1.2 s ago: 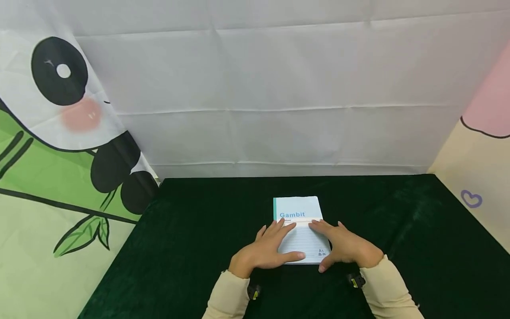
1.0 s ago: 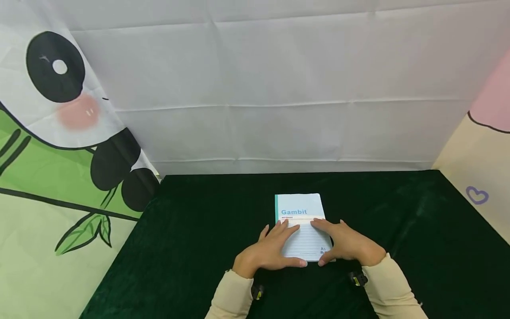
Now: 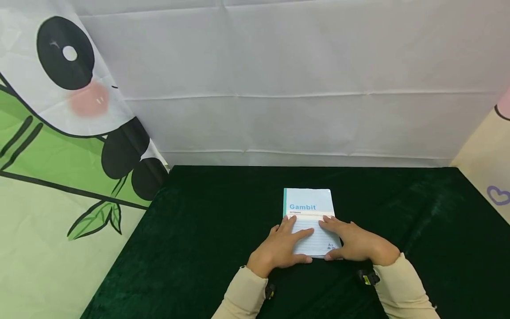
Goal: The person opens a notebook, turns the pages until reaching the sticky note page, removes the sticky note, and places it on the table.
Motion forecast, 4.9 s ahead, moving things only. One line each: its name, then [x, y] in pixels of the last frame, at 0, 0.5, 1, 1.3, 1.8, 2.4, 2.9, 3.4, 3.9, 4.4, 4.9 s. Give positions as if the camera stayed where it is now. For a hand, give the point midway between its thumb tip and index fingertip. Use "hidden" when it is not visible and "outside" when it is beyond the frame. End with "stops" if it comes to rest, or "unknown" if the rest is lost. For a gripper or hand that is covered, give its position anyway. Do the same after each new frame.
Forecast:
light blue Gambit notebook: [311, 222] [313, 225] [314, 225] [314, 226] [312, 227] [311, 225] [310, 224] [303, 222] [298, 217] [294, 218] [291, 219]
left hand: [304, 243] [308, 242] [310, 243] [309, 243] [306, 238] [301, 230] [293, 215] [269, 197] [254, 199] [245, 207] [242, 215]
right hand: [313, 239] [314, 239] [314, 240] [312, 240] [310, 223] [317, 244] [315, 245] [313, 242] [315, 238] stops

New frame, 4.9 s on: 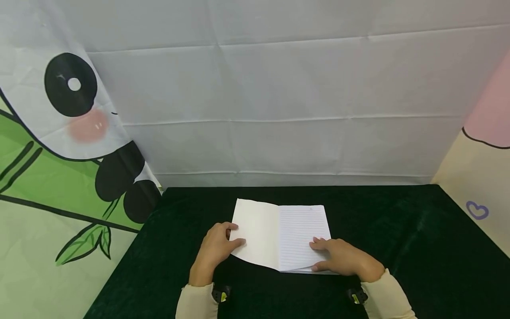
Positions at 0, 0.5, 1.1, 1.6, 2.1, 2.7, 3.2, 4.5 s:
left hand: [233, 234] [231, 241] [231, 245] [231, 245] [234, 245] [253, 246] [275, 252] [280, 264]

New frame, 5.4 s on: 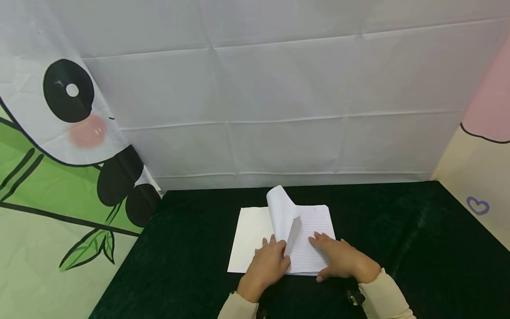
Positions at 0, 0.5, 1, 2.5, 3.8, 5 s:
left hand: [280, 254] [275, 250] [256, 239] [224, 252] [230, 255] [284, 257]
right hand: [306, 258] [307, 253] [309, 251] [302, 260] [310, 245] [310, 242]

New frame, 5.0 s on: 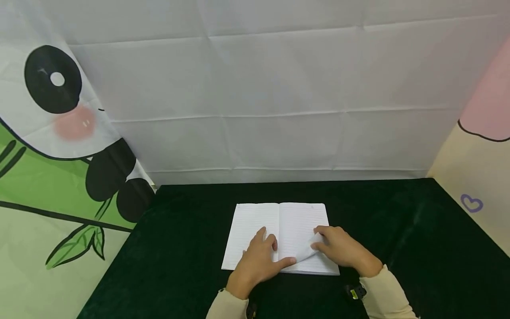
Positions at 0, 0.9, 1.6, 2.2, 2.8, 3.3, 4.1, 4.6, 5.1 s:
left hand: [279, 255] [281, 270] [282, 268] [274, 261] [267, 255] [248, 249] [219, 254] [219, 255] [241, 250]
right hand: [305, 239] [301, 241] [300, 230] [310, 226] [303, 243] [298, 260] [298, 261] [303, 251] [302, 254]

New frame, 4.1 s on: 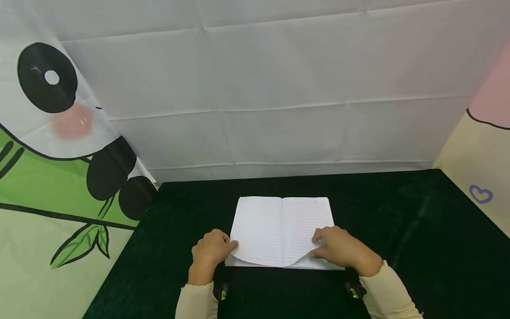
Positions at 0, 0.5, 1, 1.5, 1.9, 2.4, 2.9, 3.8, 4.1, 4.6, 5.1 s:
left hand: [225, 247] [225, 248] [247, 242] [288, 247] [287, 254] [285, 257] [279, 259] [268, 247] [256, 236] [236, 238] [229, 246]
right hand: [304, 250] [309, 240] [308, 243] [309, 237] [309, 238] [309, 226] [305, 235] [309, 251] [310, 250] unknown

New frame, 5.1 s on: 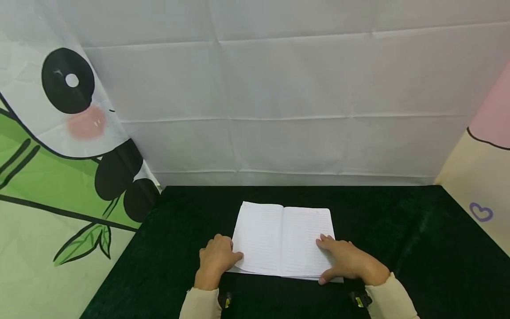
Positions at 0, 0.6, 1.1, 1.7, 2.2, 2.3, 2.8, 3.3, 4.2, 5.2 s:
left hand: [229, 253] [227, 254] [248, 251] [291, 267] [282, 261] [282, 261] [283, 254] [270, 229] [239, 248] [241, 254]
right hand: [309, 259] [310, 250] [313, 245] [312, 245] [318, 237] [319, 238] [312, 250] [313, 249] [314, 258] [314, 261]

